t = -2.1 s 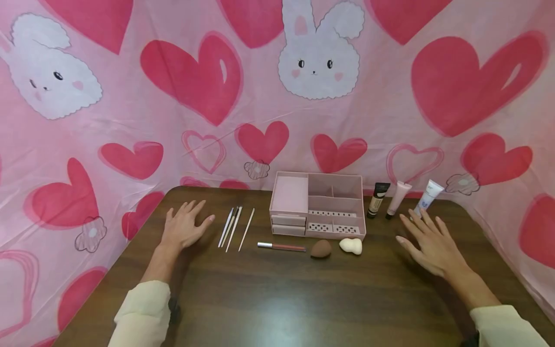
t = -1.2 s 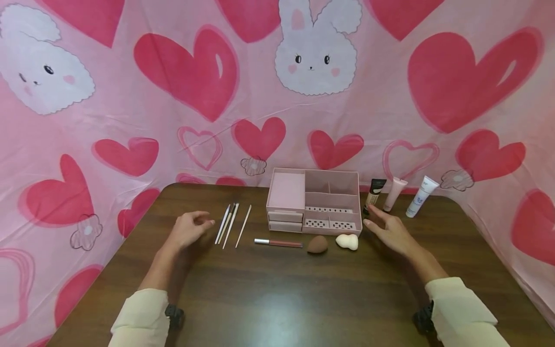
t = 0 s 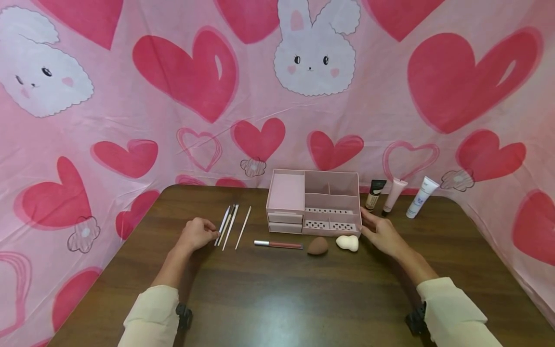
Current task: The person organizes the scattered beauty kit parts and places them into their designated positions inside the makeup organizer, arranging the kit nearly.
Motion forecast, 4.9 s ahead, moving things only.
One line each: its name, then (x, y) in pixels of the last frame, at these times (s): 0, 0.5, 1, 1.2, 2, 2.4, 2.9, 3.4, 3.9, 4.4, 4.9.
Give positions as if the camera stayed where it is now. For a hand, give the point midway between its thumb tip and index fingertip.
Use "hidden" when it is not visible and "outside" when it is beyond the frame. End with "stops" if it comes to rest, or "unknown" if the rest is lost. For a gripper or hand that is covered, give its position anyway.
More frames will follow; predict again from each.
lavender makeup brush: (222, 226) (221, 226) (221, 225) (220, 226) (218, 226) (215, 223) (221, 218) (230, 210) (242, 205) (251, 199) (261, 197)
left hand: (215, 235) (214, 238) (216, 239) (216, 238) (213, 237) (210, 234) (216, 229) (227, 222) (238, 216) (246, 211) (258, 207)

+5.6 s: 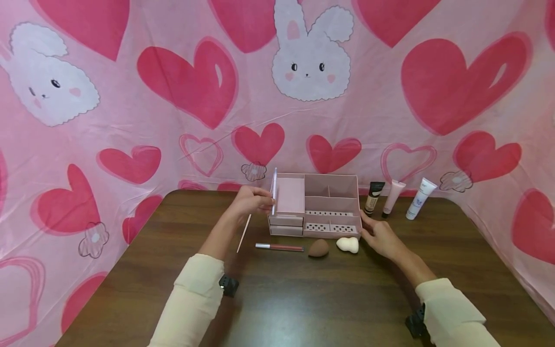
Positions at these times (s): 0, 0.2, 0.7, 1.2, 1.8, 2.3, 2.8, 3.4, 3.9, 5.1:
lavender makeup brush: (274, 191) (281, 188) (290, 186) (297, 187) (302, 191) stops
left hand: (275, 201) (281, 199) (290, 195) (297, 196) (303, 201) (304, 202) (304, 202) (305, 202) (303, 202) (283, 196)

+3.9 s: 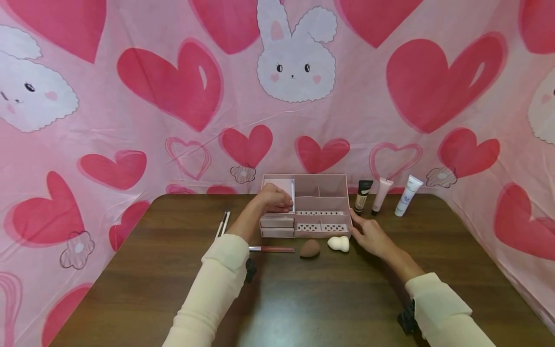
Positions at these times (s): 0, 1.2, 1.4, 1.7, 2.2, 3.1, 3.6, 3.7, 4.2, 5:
left hand: (293, 203) (273, 197) (265, 196) (257, 198) (246, 200) (219, 217) (214, 231) (214, 234) (214, 240) (214, 242)

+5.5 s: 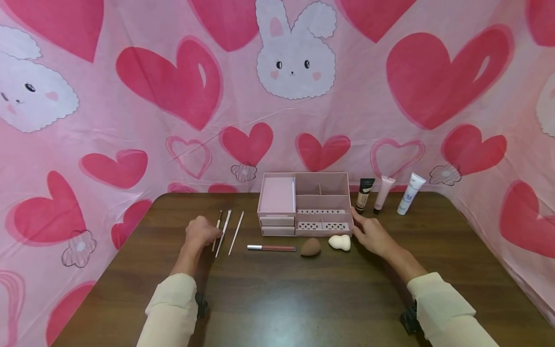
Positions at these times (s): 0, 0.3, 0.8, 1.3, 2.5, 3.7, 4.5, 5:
cream makeup brush with dark bristles: (218, 229) (216, 228) (217, 229) (218, 227) (233, 207) (247, 198) (260, 189) (266, 186)
left hand: (214, 239) (215, 238) (215, 238) (216, 237) (234, 215) (249, 205) (262, 195) (267, 192)

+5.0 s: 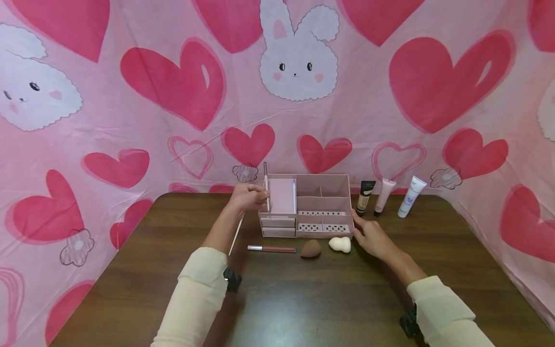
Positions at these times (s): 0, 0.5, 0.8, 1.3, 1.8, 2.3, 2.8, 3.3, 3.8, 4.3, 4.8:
cream makeup brush with dark bristles: (267, 187) (275, 187) (280, 186) (284, 188) (286, 190) (289, 191) (290, 193) stops
left hand: (268, 194) (276, 193) (281, 192) (284, 195) (288, 198) (290, 199) (293, 202) stops

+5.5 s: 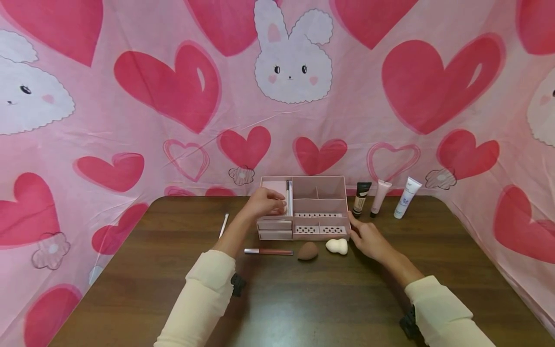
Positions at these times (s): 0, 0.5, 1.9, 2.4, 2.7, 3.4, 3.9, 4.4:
left hand: (284, 203) (274, 198) (226, 209) (217, 222) (219, 230) (219, 239) stops

